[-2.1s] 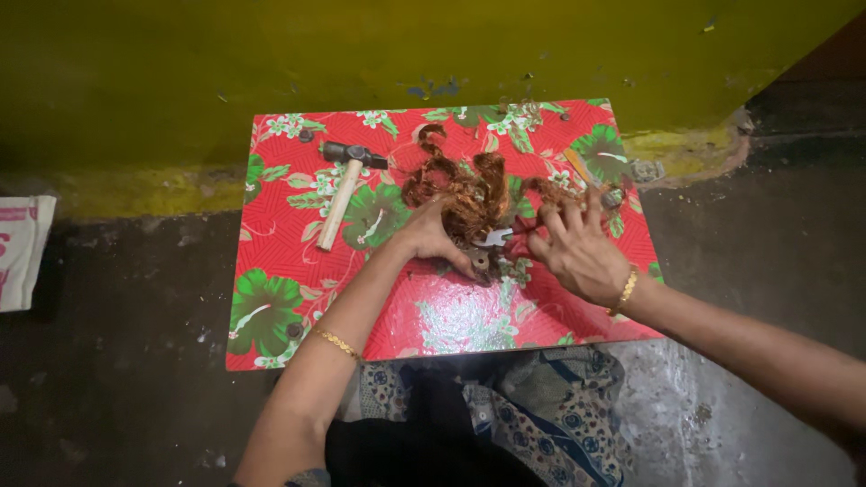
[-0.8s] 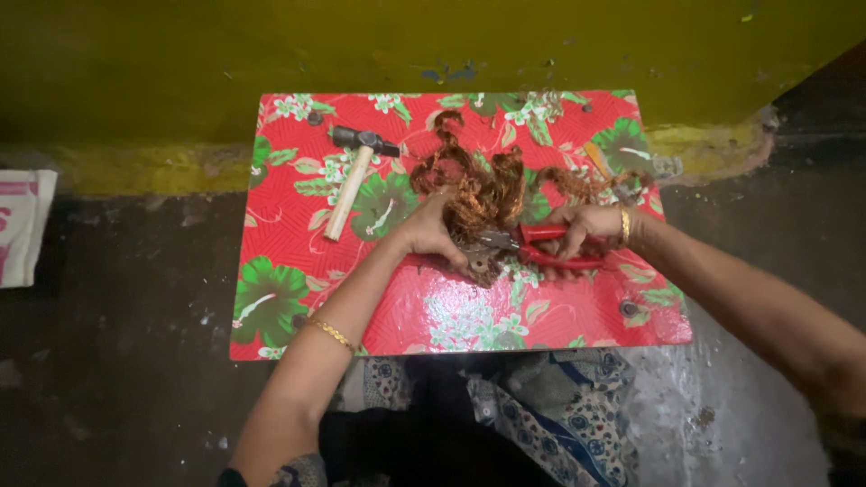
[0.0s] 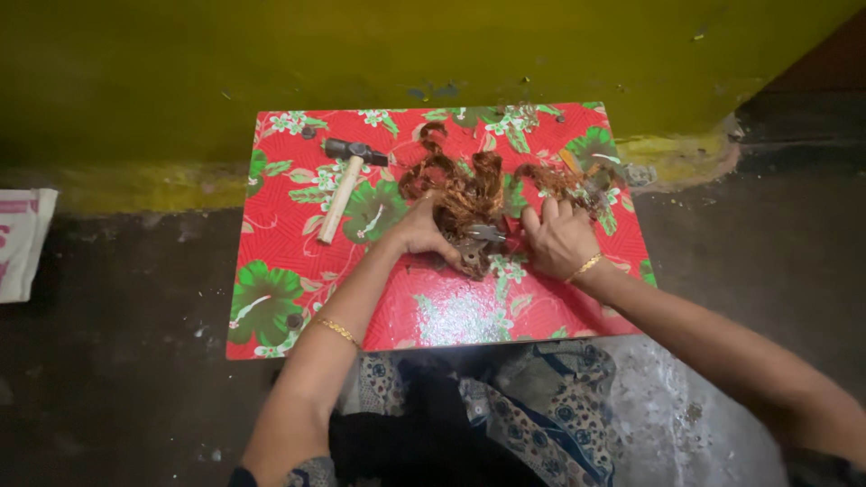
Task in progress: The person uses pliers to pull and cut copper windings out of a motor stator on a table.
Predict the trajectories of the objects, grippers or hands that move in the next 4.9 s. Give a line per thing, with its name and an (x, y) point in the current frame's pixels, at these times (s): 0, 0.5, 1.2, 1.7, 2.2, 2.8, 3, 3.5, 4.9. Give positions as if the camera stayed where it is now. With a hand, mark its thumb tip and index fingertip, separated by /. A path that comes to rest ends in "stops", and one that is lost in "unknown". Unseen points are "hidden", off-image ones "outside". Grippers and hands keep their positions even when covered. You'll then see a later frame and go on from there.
right hand: (529, 248)/(536, 216) (541, 244)/(534, 217) (566, 247)/(531, 241) (525, 275)/(535, 252) (549, 256)/(542, 238) (540, 258)/(539, 240) (549, 263)/(535, 246) (556, 264)/(538, 262) (533, 266)/(526, 242)

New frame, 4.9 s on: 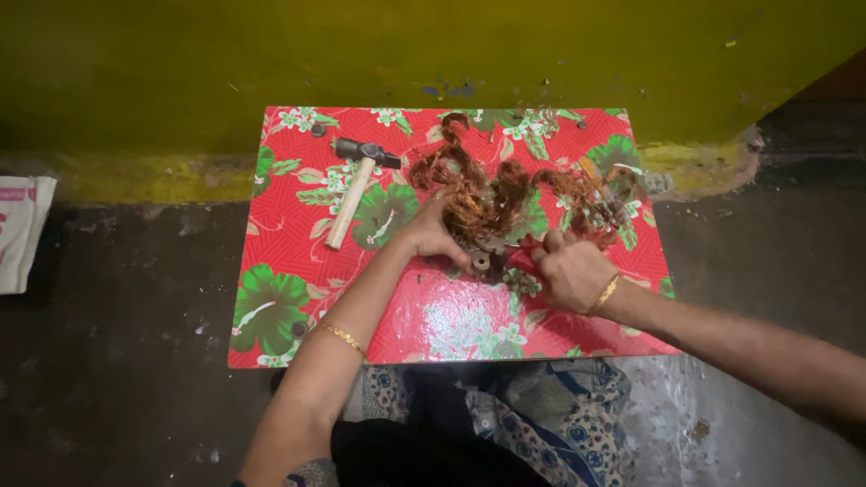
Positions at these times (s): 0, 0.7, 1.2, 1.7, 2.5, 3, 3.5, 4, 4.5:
red-handled pliers: (521, 253) (536, 250) (528, 251) (522, 248) (533, 266) (538, 245) (530, 253) (552, 212) (541, 240)
right hand: (545, 282)/(538, 256) (568, 272)/(549, 269) (555, 278)/(552, 254) (548, 265)/(544, 243) (543, 259)/(529, 288) (575, 266)/(545, 235) (559, 279)/(555, 252) (566, 267)/(558, 228) (556, 276)/(535, 244)

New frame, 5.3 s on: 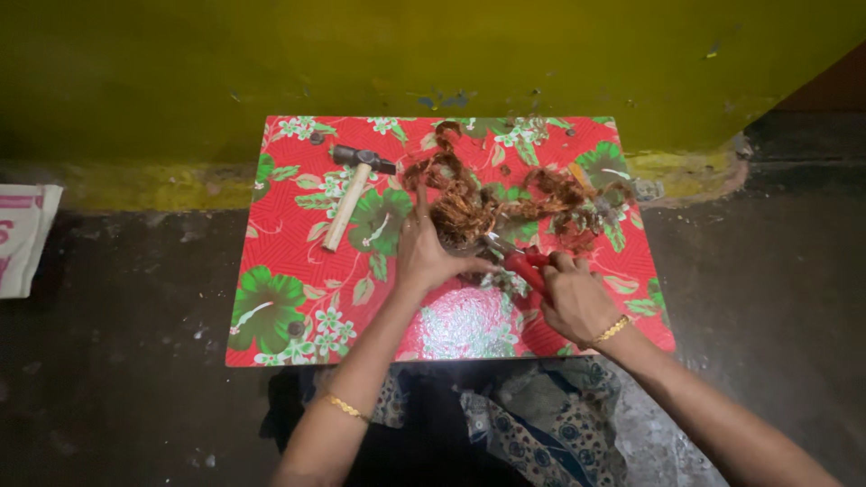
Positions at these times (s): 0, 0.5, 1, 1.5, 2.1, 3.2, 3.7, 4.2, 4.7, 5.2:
red-handled pliers: (524, 264) (520, 268) (502, 255) (508, 270) (506, 260) (507, 279) (504, 255) (505, 261) (495, 262) (508, 267)
left hand: (486, 271)/(409, 178) (464, 268)/(432, 198) (463, 265)/(440, 193) (458, 266)/(434, 195) (456, 260)/(432, 195) (457, 270)/(438, 188) (458, 264)/(429, 195) (460, 262)/(430, 194) (460, 261)/(433, 194) (458, 267)/(438, 189)
right hand: (547, 298)/(542, 271) (541, 301)/(539, 269) (531, 281)/(529, 260) (526, 313)/(523, 306) (540, 288)/(528, 261) (533, 313)/(527, 302) (543, 286)/(530, 248) (530, 296)/(528, 262) (525, 296)/(518, 268) (538, 298)/(521, 286)

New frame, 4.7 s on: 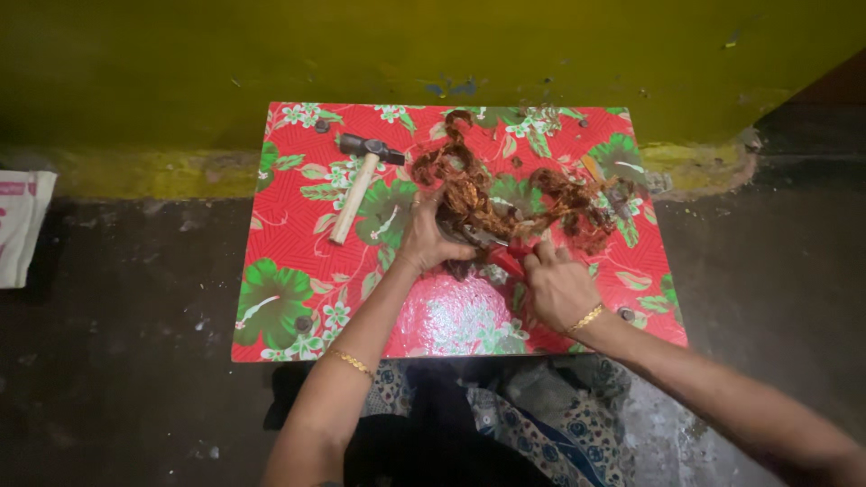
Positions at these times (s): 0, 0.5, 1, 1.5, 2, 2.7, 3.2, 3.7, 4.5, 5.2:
red-handled pliers: (507, 256) (522, 262) (519, 254) (511, 247) (522, 261) (525, 216) (527, 233) (517, 239) (523, 251) (521, 242)
motor stator with copper windings: (464, 225) (463, 225) (462, 222) (459, 225) (462, 225) (469, 201) (470, 214) (473, 216) (463, 220) (470, 215)
left hand: (471, 255)/(445, 185) (469, 260)/(450, 180) (468, 251)/(436, 184) (470, 252)/(446, 184) (469, 258)/(451, 177) (481, 223)/(448, 174) (478, 244)/(451, 180) (477, 247)/(445, 175) (471, 249)/(445, 172) (476, 244)/(443, 172)
right hand: (537, 291)/(531, 262) (552, 294)/(535, 281) (552, 291)/(543, 248) (550, 270)/(547, 249) (548, 302)/(525, 290) (555, 246)/(556, 231) (565, 264)/(560, 237) (545, 259)/(548, 243) (548, 287)/(531, 279) (552, 275)/(546, 246)

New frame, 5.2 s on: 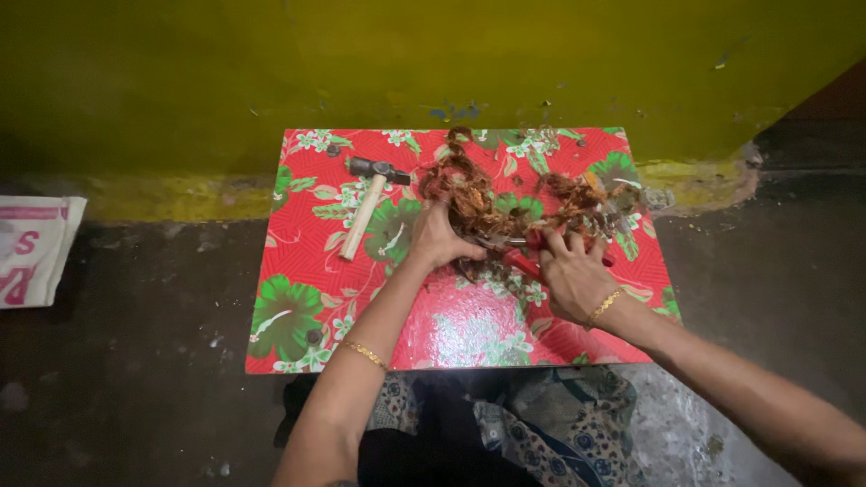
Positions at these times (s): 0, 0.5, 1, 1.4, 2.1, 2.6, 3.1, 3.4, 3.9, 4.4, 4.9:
right hand: (555, 285)/(548, 256) (546, 272)/(542, 248) (556, 286)/(546, 277) (558, 268)/(545, 248) (562, 263)/(549, 232) (546, 267)/(544, 252) (548, 290)/(529, 280) (541, 295)/(528, 284) (559, 286)/(533, 252) (560, 274)/(550, 249) (559, 281)/(550, 257)

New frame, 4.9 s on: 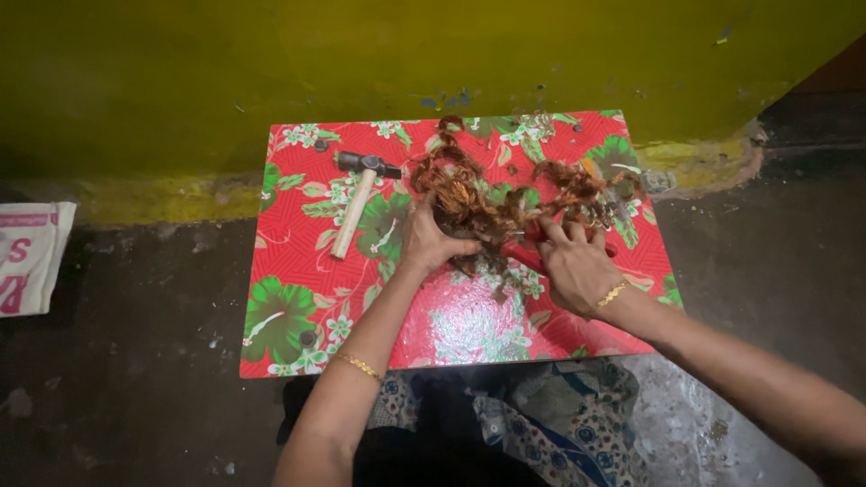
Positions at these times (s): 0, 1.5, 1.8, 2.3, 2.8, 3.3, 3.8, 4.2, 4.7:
red-handled pliers: (525, 243) (527, 243) (535, 255) (542, 244) (579, 223) (531, 244) (512, 251) (511, 247) (509, 243)
left hand: (476, 247)/(438, 188) (477, 244)/(430, 174) (471, 237)/(437, 177) (431, 201)/(432, 194) (423, 200)/(424, 200) (414, 200)/(415, 212) (425, 194)/(426, 206) (428, 192)/(426, 203) (438, 182)/(421, 191)
right hand: (558, 275)/(548, 250) (553, 260)/(526, 228) (561, 266)/(529, 247) (575, 259)/(540, 252) (607, 250)/(576, 226) (552, 284)/(542, 266) (546, 283)/(535, 257) (543, 281)/(536, 258) (537, 275)/(514, 260)

